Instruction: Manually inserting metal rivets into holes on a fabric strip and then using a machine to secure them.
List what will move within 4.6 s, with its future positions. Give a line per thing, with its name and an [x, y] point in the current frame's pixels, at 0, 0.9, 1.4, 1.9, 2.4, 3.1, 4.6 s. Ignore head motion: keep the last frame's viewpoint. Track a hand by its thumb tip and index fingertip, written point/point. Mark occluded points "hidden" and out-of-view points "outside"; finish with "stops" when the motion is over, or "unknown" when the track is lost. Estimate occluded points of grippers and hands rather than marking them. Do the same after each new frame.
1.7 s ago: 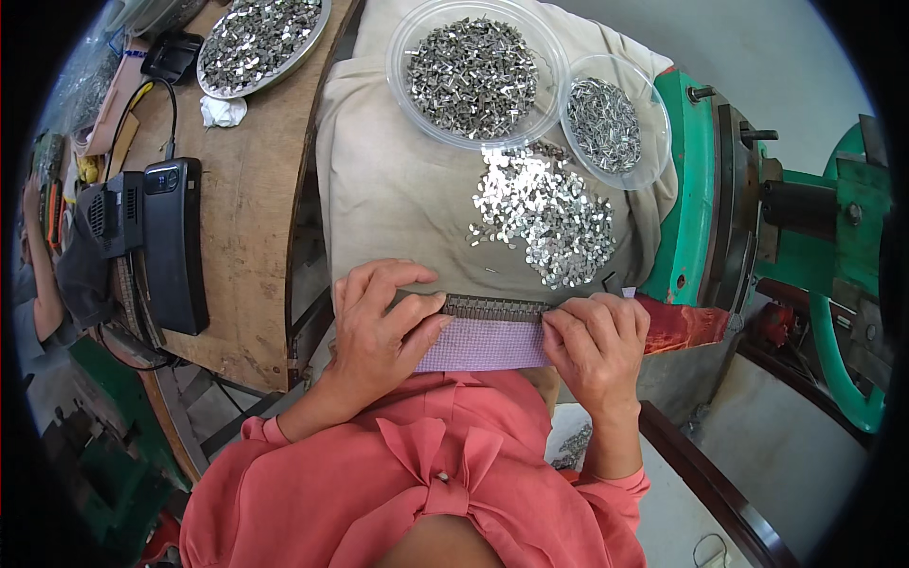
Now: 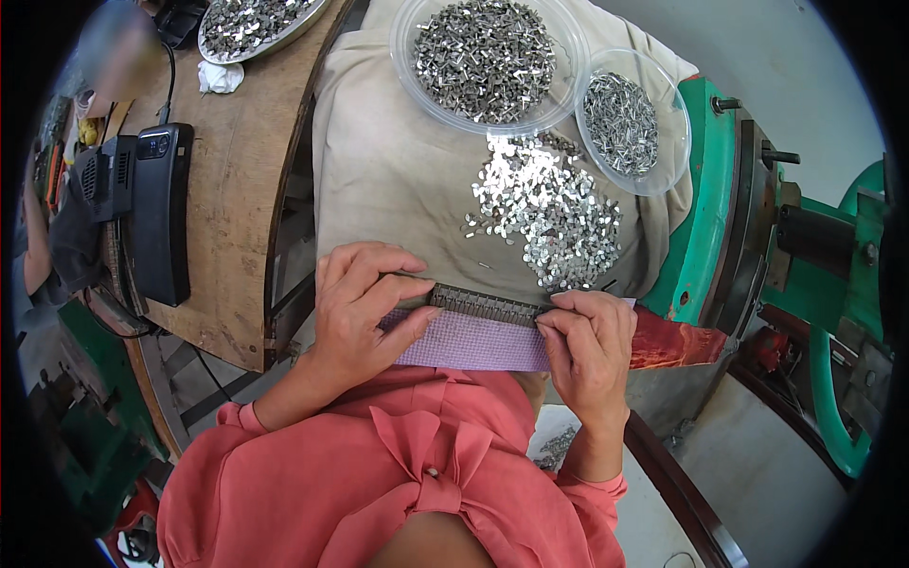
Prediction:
slotted metal jig strip: [476, 302] [483, 304] [472, 295] [483, 303] [461, 287] [468, 308] [474, 306]
left hand: [427, 313]/[422, 291] [449, 313]/[442, 288] [425, 302]/[424, 277] [427, 307]/[430, 281] [406, 292]/[408, 267] [419, 316]/[420, 294] [431, 316]/[429, 299]
right hand: [545, 328]/[551, 321] [583, 333]/[584, 322] [606, 537]/[618, 527] outside outside/[264, 563] [608, 356]/[630, 342] [520, 391]/[522, 377]

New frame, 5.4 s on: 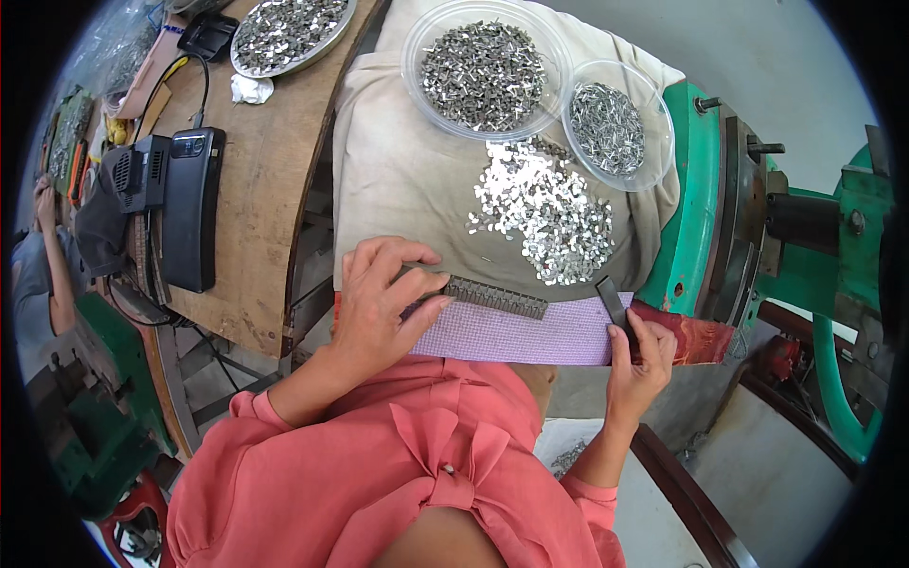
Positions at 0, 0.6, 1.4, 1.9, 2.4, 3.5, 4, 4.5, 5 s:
slotted metal jig strip: [483, 295] [500, 299] [461, 285] [477, 285] [478, 312] [719, 330] [734, 283] [731, 277] [729, 277]
flat dark metal cover bar: [616, 312] [616, 311] [486, 300] [496, 296] [495, 314] [725, 351] [740, 297] [736, 287] [730, 285]
left hand: [440, 305]/[438, 284] [478, 327]/[510, 313] [430, 287]/[418, 281] [448, 295]/[431, 289] [433, 321]/[439, 290] [727, 295]/[729, 282] [697, 299]/[715, 291] [691, 298]/[722, 291] [688, 300]/[725, 293]
right hand: [612, 334]/[632, 313] [615, 337]/[632, 317] [520, 319]/[530, 293] [525, 326]/[540, 296] [522, 335]/[541, 319] [689, 349]/[708, 356] [696, 315]/[718, 311] [735, 278]/[725, 273] [732, 277]/[722, 274]

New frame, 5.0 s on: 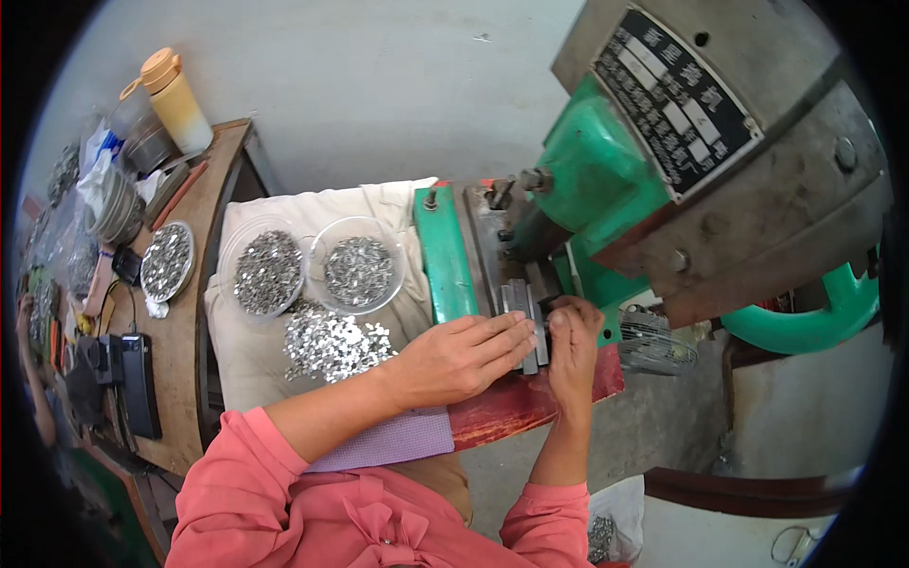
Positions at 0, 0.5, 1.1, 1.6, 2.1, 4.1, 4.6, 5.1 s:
slotted metal jig strip: [534, 321] [531, 323] [532, 299] [530, 262] [524, 267] [543, 270] [525, 311] [527, 311]
flat dark metal cover bar: [537, 328] [533, 328] [534, 306] [533, 267] [528, 271] [545, 277] [528, 318] [530, 318]
sliding steel die block: [521, 310] [531, 329] [531, 306] [530, 268] [524, 270] [544, 276] [524, 317] [526, 317]
green press handwheel: [831, 305] [830, 315] [821, 319] [828, 313] [822, 323] hidden [817, 318] [836, 308]
left hand: [497, 364]/[530, 338] [507, 374]/[505, 281] [510, 341]/[504, 262] [517, 300]/[503, 227] [513, 298]/[500, 221] [534, 315]/[512, 238] [515, 356]/[501, 275] [511, 361]/[496, 271]
right hand: [553, 317]/[547, 320] [806, 338]/[802, 318] [885, 255]/[875, 251] unknown

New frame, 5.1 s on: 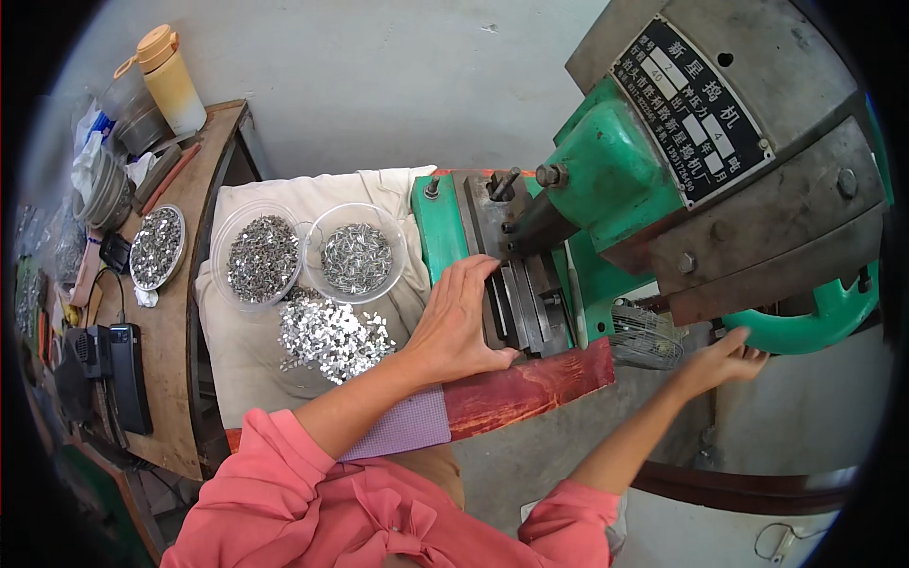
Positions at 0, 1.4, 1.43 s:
slotted metal jig strip: [523, 302] [532, 332] [533, 340]
flat dark metal cover bar: [525, 310] [535, 344] [538, 353]
green press handwheel: [821, 312] [835, 300] [835, 300]
left hand: [505, 351]/[493, 263] [475, 370]/[481, 303] [474, 375]/[481, 315]
right hand: [744, 329]/[755, 335] [528, 379]/[538, 386] [532, 389]/[539, 394]

